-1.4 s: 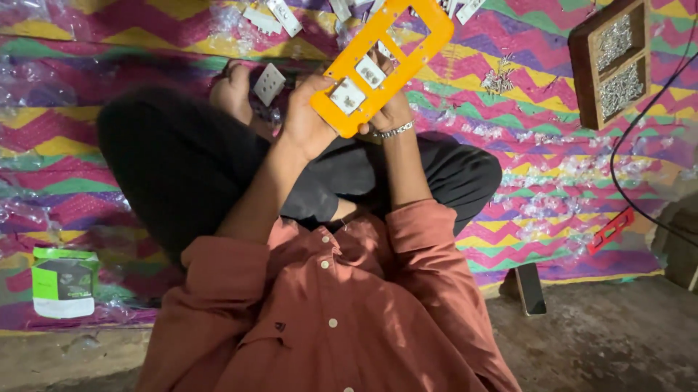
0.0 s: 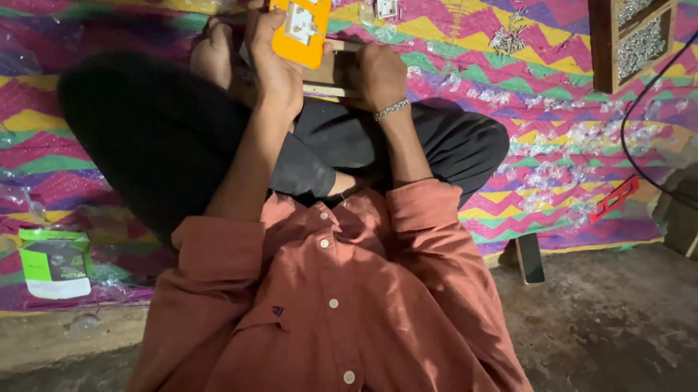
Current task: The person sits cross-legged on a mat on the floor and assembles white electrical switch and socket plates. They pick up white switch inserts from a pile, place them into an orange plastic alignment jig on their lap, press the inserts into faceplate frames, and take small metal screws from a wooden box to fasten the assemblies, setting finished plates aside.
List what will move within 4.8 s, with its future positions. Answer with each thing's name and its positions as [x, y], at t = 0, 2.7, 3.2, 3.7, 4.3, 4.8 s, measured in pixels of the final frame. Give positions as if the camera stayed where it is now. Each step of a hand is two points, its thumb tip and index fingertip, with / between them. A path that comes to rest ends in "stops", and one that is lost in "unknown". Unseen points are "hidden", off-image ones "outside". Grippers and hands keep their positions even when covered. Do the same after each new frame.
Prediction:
orange plastic jig with white inserts: [302, 16] outside [354, 19] [375, 22] [374, 27] [371, 27]
shallow rectangular wooden frame: [333, 71] [376, 80] stops
left hand: [276, 10]/outside [256, 16]/outside [317, 45]/[325, 10] [349, 74]/[358, 45] [355, 81]/[366, 60] [354, 84]/[354, 81]

